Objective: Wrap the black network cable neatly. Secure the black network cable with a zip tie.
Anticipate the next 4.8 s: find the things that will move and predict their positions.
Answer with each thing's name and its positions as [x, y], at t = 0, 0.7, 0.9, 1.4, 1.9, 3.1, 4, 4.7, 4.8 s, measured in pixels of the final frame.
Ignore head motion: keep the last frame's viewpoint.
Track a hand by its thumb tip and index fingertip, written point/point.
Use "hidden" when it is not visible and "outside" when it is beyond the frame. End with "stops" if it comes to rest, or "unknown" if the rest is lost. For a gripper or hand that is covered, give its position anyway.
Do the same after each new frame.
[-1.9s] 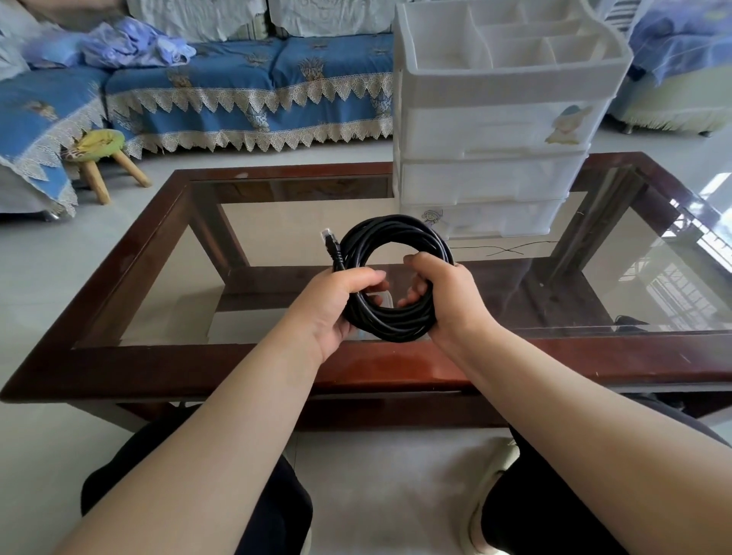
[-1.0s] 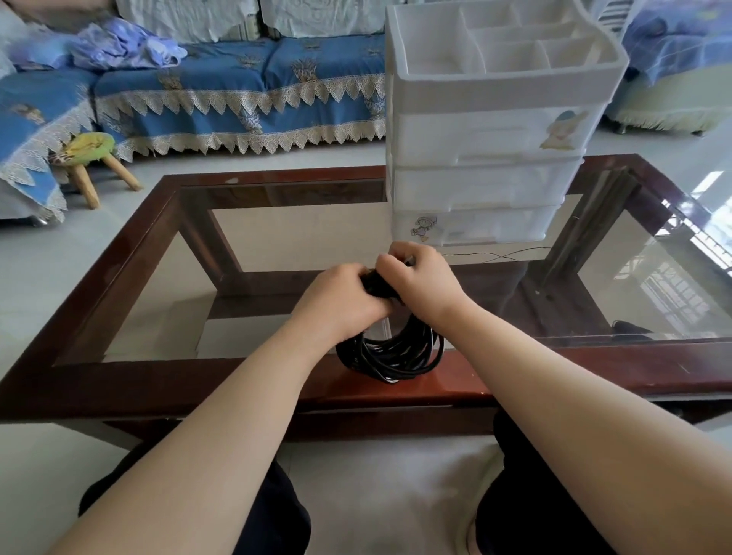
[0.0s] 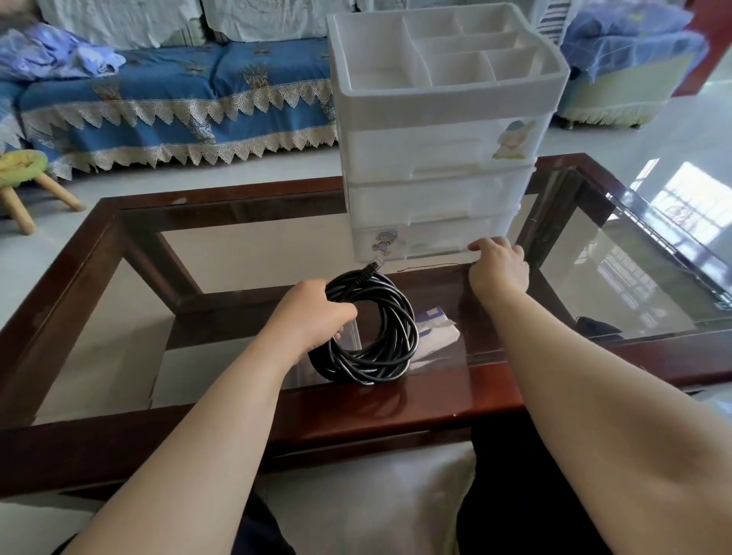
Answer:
coiled black network cable: [365, 326] [366, 329] [361, 330] [345, 335] [347, 341] [344, 367] [337, 388] [340, 430] [342, 430]
thin black wire tie: [470, 262] [459, 256] [452, 249] [419, 277] [314, 281] [304, 318] [301, 338] [324, 376] [321, 376]
thin black wire tie: [432, 266] [439, 256] [432, 253] [408, 285] stops
left hand: [345, 311]/[342, 315] [353, 313]/[348, 316] [350, 314]/[342, 319] [335, 318]/[325, 324] [341, 319]/[325, 329] [357, 338]/[321, 351] [362, 350]/[317, 359] [368, 386]/[331, 392] [367, 387]/[330, 391]
right hand: [488, 262]/[471, 244] [480, 258]/[493, 260] [476, 242]/[487, 247] [447, 274]/[455, 282] [341, 287]/[339, 289] [330, 313]/[328, 311] [323, 336]/[329, 335] [330, 365]/[337, 369] [330, 366]/[342, 371]

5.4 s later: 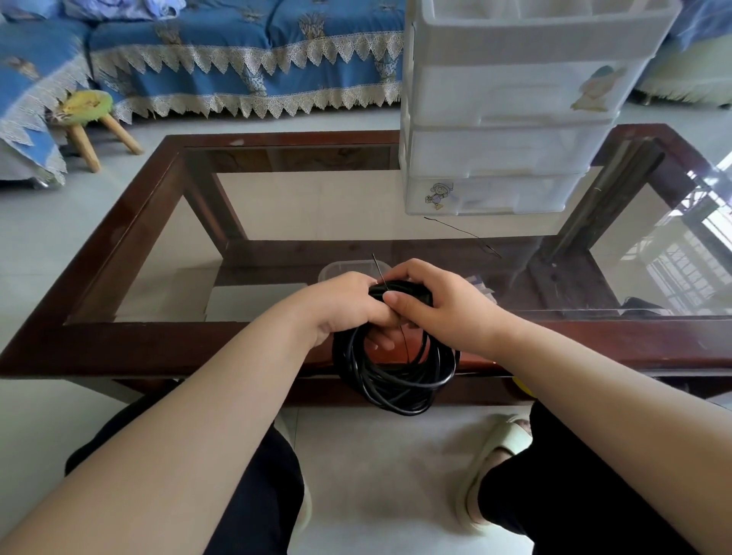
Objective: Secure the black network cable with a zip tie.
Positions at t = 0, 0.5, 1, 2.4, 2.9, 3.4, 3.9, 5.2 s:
coiled black network cable: [397, 349] [415, 349] [419, 344] [411, 347] [421, 336] [423, 333] [424, 327] [412, 325]
thin black wire tie: [387, 291] [384, 287] [381, 287] [382, 285] [395, 268] [391, 263] [395, 256] [395, 245]
left hand: [396, 323]/[407, 320] [412, 330]/[421, 318] [413, 330]/[415, 316] [395, 281]/[407, 290] [397, 276]/[413, 277] [404, 277]/[405, 271] [397, 263]/[401, 267] [401, 261]/[407, 258]
right hand: [385, 294]/[381, 281] [392, 296]/[382, 282] [395, 293]/[383, 281] [395, 300]/[390, 280] [409, 284]/[403, 268] [406, 270]/[407, 270] [410, 257]/[406, 256] [390, 245]/[395, 246]

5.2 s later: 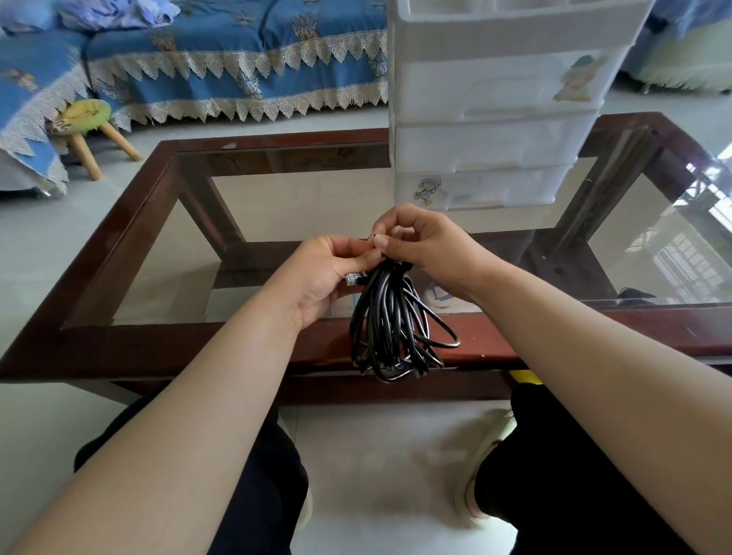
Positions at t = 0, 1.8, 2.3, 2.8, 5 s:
coiled black network cable: [396, 320] [409, 305] [451, 237] [442, 194] [400, 300]
thin black wire tie: [376, 241] [376, 230] [369, 213] [367, 202] [324, 215]
left hand: [383, 257]/[388, 254] [391, 248]/[389, 241] [382, 222]/[376, 222] [367, 204]/[366, 204] [336, 196]/[342, 223]
right hand: [372, 242]/[376, 242] [389, 269]/[395, 266] [394, 246]/[388, 249] [402, 214]/[398, 239] [351, 235]/[332, 257]

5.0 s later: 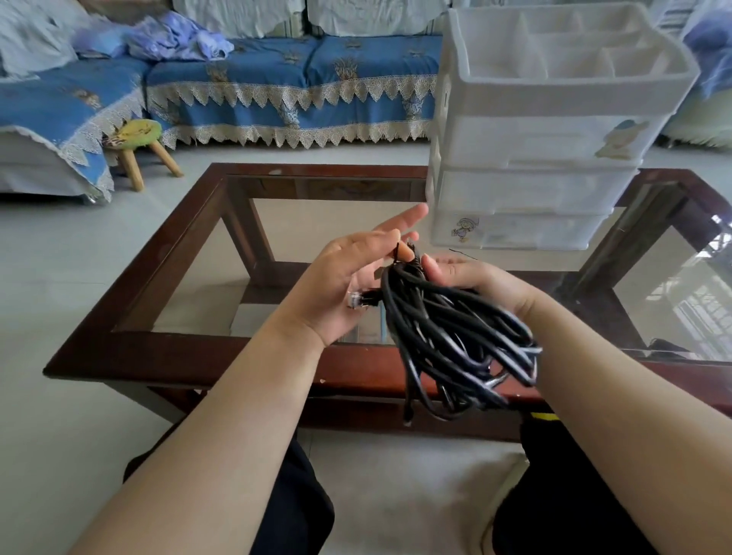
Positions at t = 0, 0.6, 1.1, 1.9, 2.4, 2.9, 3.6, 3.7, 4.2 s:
coiled black network cable: [455, 334] [433, 323] [436, 269] [386, 299] [409, 325] [411, 333] [405, 320] [403, 319] [401, 316]
thin black wire tie: [463, 254] [463, 254] [463, 254] [463, 254] [463, 254] [463, 254] [463, 254] [482, 258] [405, 250]
left hand: [408, 235]/[413, 260] [391, 249]/[398, 244] [391, 233]/[404, 232] [389, 284]/[358, 227] [408, 312]/[397, 274] [429, 331]/[413, 307] [413, 289]/[401, 302] [408, 289]/[399, 302] [390, 250]/[387, 298]
right hand: [411, 269]/[393, 288] [419, 265]/[405, 260] [441, 224]/[434, 226] [422, 259]/[444, 194] [410, 309]/[410, 291] [413, 307]/[419, 304] [482, 269]/[513, 261] [486, 266]/[507, 264] [410, 265]/[418, 282]

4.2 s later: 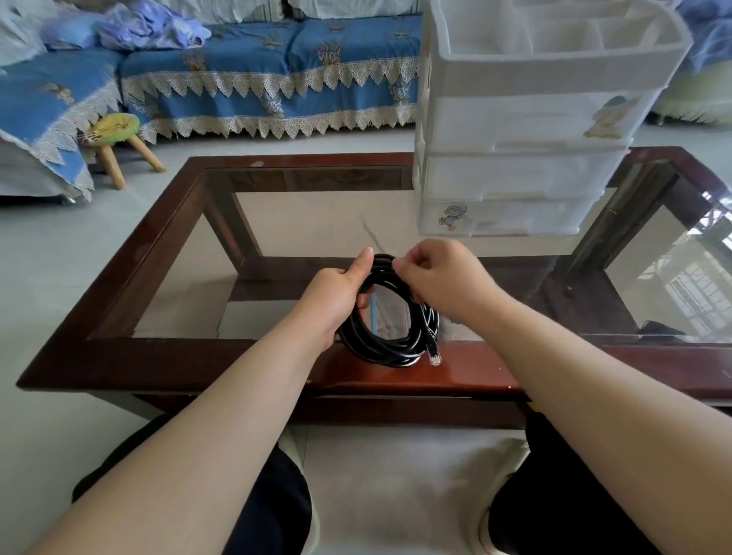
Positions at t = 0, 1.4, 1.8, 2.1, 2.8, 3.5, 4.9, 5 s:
coiled black network cable: [388, 311] [392, 347] [391, 343] [390, 346] [382, 362] [384, 404] [366, 457] [365, 453]
thin black wire tie: [380, 246] [414, 289] [398, 291] [400, 297] [395, 298] [420, 333] [417, 358] [414, 355]
left hand: [372, 243]/[372, 293] [413, 286]/[409, 308] [405, 292]/[399, 299] [400, 309]/[403, 309] [394, 290]/[381, 304] [414, 327]/[416, 329] [416, 400]/[417, 379] [414, 394]/[412, 372]
right hand: [394, 259]/[403, 276] [391, 307]/[402, 295] [386, 298]/[390, 280] [409, 313]/[411, 321] [400, 286]/[407, 293] [399, 311]/[393, 302] [387, 357]/[414, 378] [384, 353]/[405, 374]

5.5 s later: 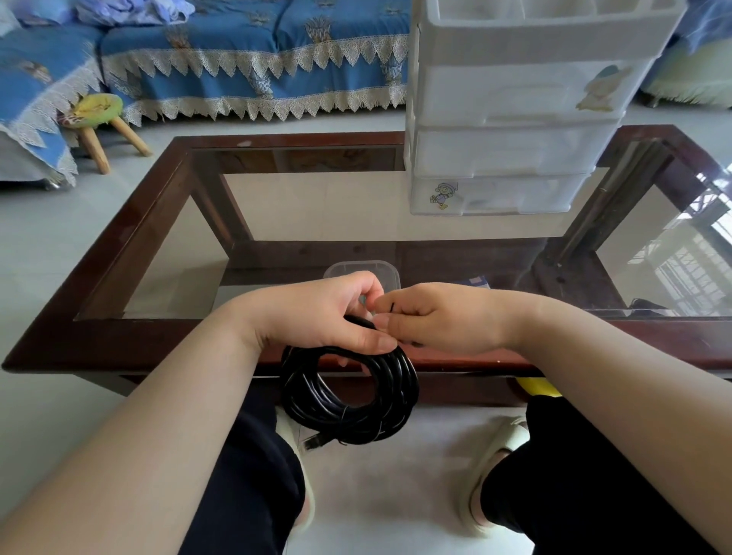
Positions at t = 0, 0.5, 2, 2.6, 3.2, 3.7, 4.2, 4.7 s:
coiled black network cable: [349, 382] [388, 290] [434, 291] [428, 291] [431, 305] [414, 285] [400, 267] [408, 278]
thin black wire tie: [390, 310] [384, 255] [429, 231] [419, 241] [442, 243] [448, 240] [426, 221] [418, 227]
left hand: [392, 345]/[383, 319] [409, 279]/[379, 241] [449, 294]/[447, 279] [437, 305]/[417, 235] [461, 292]/[430, 277] [464, 305]/[434, 274] [448, 282]/[419, 257] [445, 282]/[412, 254]
right hand: [370, 316]/[400, 339] [384, 250]/[409, 281] [427, 212]/[450, 232] [423, 238]/[442, 254] [439, 229]/[465, 253] [431, 242]/[460, 257] [427, 215]/[433, 223] [431, 229]/[416, 223]

